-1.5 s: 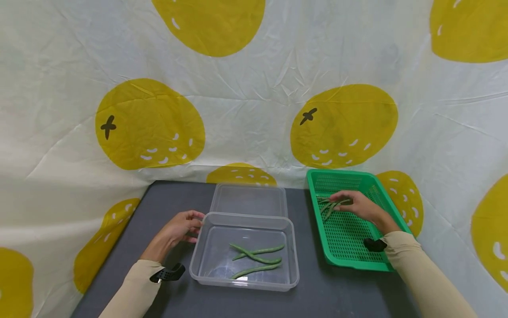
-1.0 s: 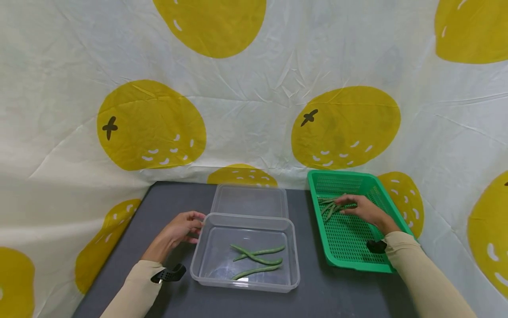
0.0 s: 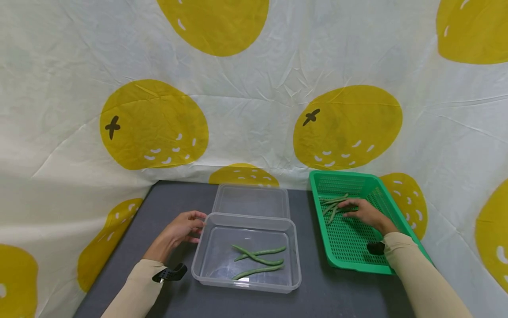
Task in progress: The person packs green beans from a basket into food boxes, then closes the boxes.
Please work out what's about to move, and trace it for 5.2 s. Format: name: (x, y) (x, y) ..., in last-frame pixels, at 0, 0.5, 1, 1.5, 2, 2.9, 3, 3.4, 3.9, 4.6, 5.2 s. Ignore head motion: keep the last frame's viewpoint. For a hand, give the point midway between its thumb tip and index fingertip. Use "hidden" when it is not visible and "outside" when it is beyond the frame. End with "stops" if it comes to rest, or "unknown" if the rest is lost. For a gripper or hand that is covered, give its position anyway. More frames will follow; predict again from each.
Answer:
green bean: (333, 214) (337, 215) (337, 218) (339, 221) (344, 226) (342, 228) (342, 228) (341, 218) (342, 211) (337, 202) (318, 205)
right hand: (348, 213) (349, 215) (344, 217) (347, 220) (352, 220) (357, 227) (357, 227) (358, 220) (362, 214) (357, 207) (340, 210)

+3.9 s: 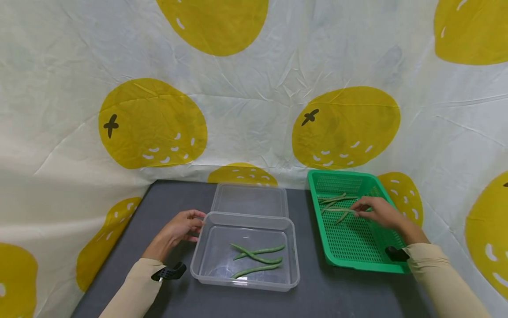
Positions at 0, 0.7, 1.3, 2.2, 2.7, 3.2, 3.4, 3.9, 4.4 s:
green bean: (340, 210) (335, 201) (316, 204) (288, 215) (272, 220) (260, 239) (258, 260) stops
right hand: (360, 213) (355, 207) (338, 210) (307, 220) (292, 226) (280, 231) (284, 226) (312, 214) (329, 205)

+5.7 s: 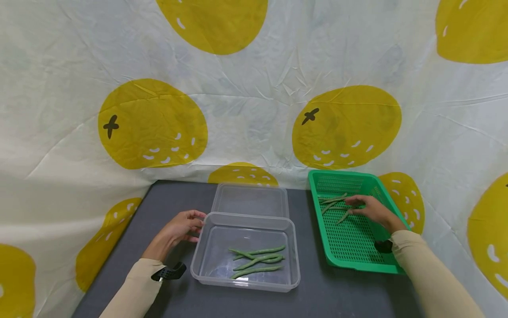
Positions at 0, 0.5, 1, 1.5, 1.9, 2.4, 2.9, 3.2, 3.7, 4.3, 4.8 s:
green bean: (348, 214) (349, 214) (348, 220) (339, 219) (341, 223) (342, 219) (336, 208) (334, 207) (320, 206) (305, 211) (288, 217)
right hand: (353, 208) (357, 212) (357, 217) (352, 223) (356, 229) (357, 224) (352, 215) (349, 215) (336, 215) (320, 219) (305, 227)

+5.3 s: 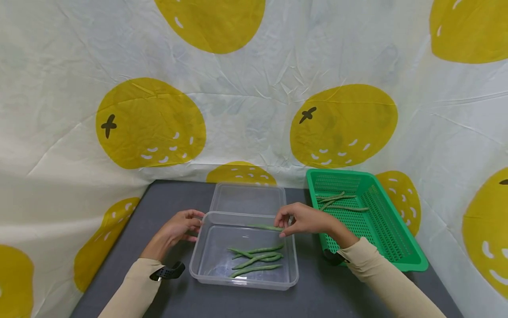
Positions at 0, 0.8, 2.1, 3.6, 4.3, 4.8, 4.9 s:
green bean: (268, 227) (255, 245) stops
right hand: (284, 234) (278, 228) (325, 205) (346, 208) (345, 208) (347, 213) (348, 214)

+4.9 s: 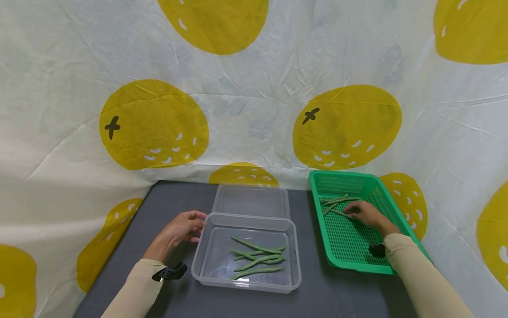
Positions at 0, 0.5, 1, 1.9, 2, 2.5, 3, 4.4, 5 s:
green bean: (345, 215) (346, 215) (347, 206) (342, 200) (341, 201) (333, 200) (322, 200) (288, 212) (271, 224)
right hand: (352, 215) (354, 216) (355, 209) (350, 203) (348, 203) (340, 202) (332, 204) (297, 216) (281, 228)

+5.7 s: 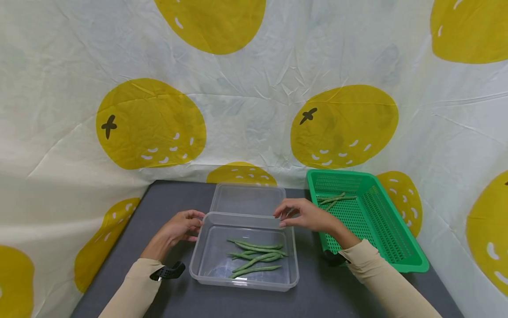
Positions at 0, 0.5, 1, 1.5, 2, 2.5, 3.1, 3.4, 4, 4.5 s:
green bean: (333, 203) (333, 203) (333, 203) (333, 203) (333, 203) (333, 203) (332, 211) (335, 217) stops
right hand: (283, 223) (301, 214) (319, 203) (328, 202) (333, 203) (333, 208) (334, 212) (340, 216) (342, 218) (343, 220)

